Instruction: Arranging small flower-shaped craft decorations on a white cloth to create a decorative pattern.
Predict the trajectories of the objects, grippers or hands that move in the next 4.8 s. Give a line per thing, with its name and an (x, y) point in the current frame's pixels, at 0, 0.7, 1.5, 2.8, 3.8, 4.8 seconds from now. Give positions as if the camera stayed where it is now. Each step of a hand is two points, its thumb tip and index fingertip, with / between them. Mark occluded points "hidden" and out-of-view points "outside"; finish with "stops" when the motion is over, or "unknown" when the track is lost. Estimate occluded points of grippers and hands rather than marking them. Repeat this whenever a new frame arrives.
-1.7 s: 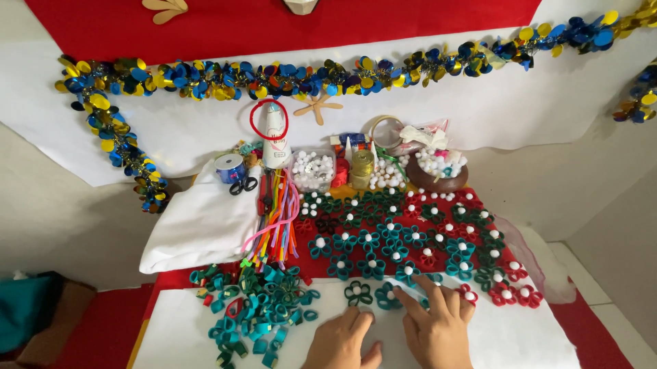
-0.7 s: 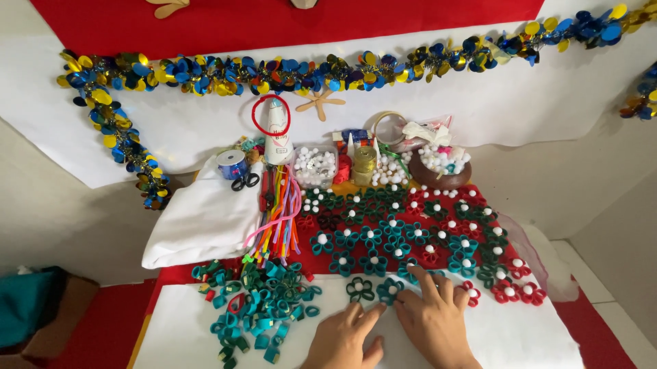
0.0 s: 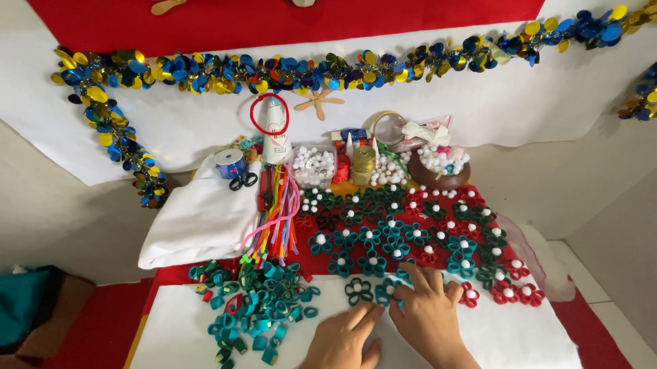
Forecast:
right hand: (397, 301)/(401, 302) (391, 327)/(394, 320) (398, 319)/(400, 301) (397, 308)/(407, 308) (393, 306)/(408, 305) (411, 292)/(408, 288)

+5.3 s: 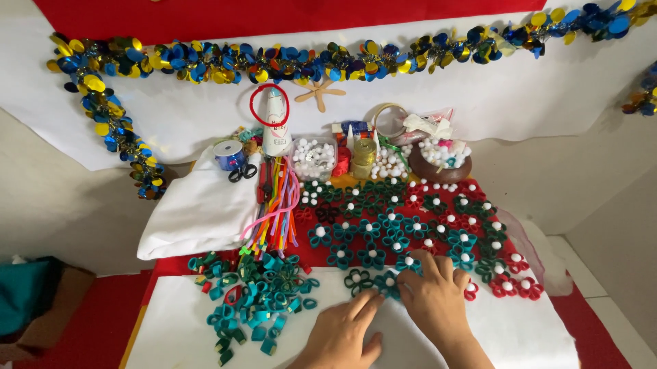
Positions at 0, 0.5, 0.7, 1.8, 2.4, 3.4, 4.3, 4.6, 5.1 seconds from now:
left hand: (381, 336)/(382, 298) (380, 337)/(373, 309) (379, 336)/(376, 301) (383, 344)/(387, 325) (381, 339)/(385, 315) (381, 336)/(387, 298) (383, 335)/(383, 299) stops
right hand: (402, 285)/(404, 287) (425, 277)/(400, 271) (417, 278)/(393, 282) (402, 308)/(407, 314) (405, 303)/(409, 304) (395, 312)/(402, 301) (385, 331)/(384, 297) (391, 333)/(394, 303) (383, 339)/(393, 308)

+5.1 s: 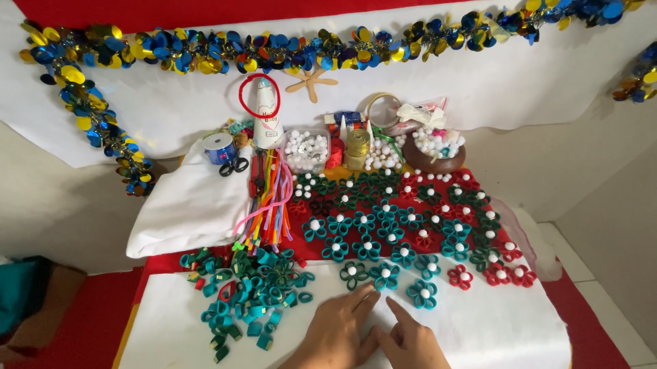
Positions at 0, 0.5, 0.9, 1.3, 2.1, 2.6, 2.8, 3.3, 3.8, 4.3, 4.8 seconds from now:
teal loop flower with white pompom center: (423, 294) (423, 294) (418, 295) (418, 299) (392, 311) stops
left hand: (380, 327)/(379, 292) (376, 326)/(371, 306) (375, 327)/(372, 305) (376, 328)/(373, 303) (382, 329)/(371, 307) (378, 320)/(370, 307) (376, 324)/(371, 307) (376, 322)/(370, 308) (379, 331)/(374, 314) (380, 333)/(377, 304) (385, 335)/(390, 305)
right hand: (380, 332)/(389, 300) (401, 303)/(438, 281) (400, 297)/(418, 278) (404, 303)/(414, 283) (406, 331)/(402, 290) (399, 330)/(395, 297) (391, 336)/(394, 296) (391, 334)/(395, 294) (398, 350)/(394, 305) (400, 353)/(397, 299) (397, 352)/(400, 301)

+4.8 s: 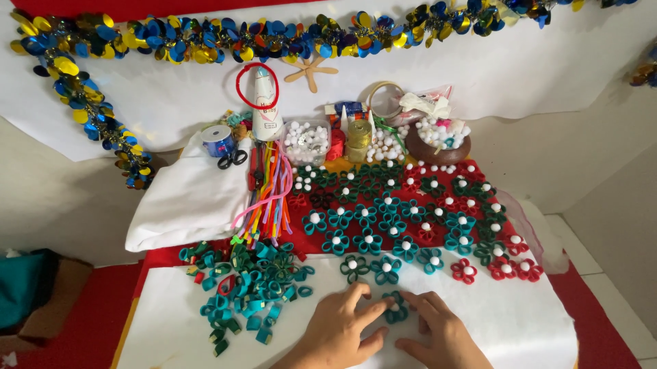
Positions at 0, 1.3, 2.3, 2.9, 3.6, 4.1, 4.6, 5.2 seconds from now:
left hand: (385, 329)/(391, 299) (386, 336)/(391, 303) (385, 335)/(372, 305) (373, 315)/(371, 307) (387, 289)/(379, 302) (382, 288)/(381, 292) (375, 286)/(373, 291) (376, 288)/(374, 296)
right hand: (398, 345)/(402, 294) (400, 330)/(416, 319) (424, 320)/(423, 315) (419, 315)/(417, 312) (409, 323)/(396, 299) (407, 321)/(397, 300) (412, 321)/(398, 299) (401, 315)/(396, 290)

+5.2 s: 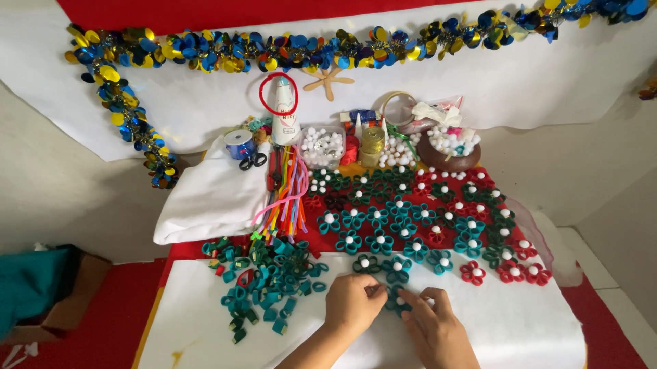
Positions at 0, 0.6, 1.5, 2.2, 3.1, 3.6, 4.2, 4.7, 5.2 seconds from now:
dark green petal loop: (384, 290) (381, 286) (245, 278) hidden hidden hidden hidden hidden hidden
teal petal loop: hidden hidden hidden hidden (286, 282) (373, 292) (360, 302) (373, 288) hidden
left hand: (384, 288)/(382, 296) (376, 283)/(374, 290) (246, 282)/(246, 275) (237, 290)/(232, 285) (288, 284)/(288, 276) (364, 301)/(370, 299) (359, 307)/(359, 300) (364, 294)/(366, 296) (368, 296)/(376, 301)
right hand: (407, 315)/(402, 291) (407, 314)/(403, 292) (419, 310)/(423, 283) (417, 312)/(421, 286) (423, 311)/(421, 296) (426, 312)/(420, 303) stops

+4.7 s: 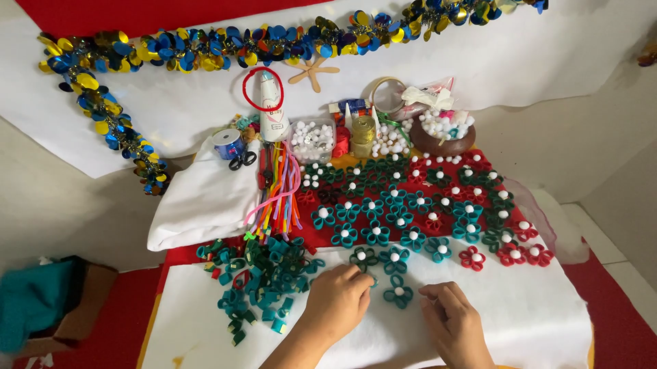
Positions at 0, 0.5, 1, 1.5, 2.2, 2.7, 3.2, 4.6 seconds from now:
left hand: (364, 287)/(366, 290) (369, 289)/(377, 294) (375, 289)/(388, 290) (383, 313)/(375, 288) (389, 308)/(385, 293) (387, 308)/(384, 289) (387, 309)/(378, 293) (392, 315)/(393, 301)
right hand: (426, 300)/(420, 295) (428, 302)/(422, 296) (429, 303)/(422, 297) (428, 300)/(421, 290) (397, 313)/(409, 289) (405, 322)/(411, 281) (424, 299)/(415, 281) (420, 276)/(405, 284)

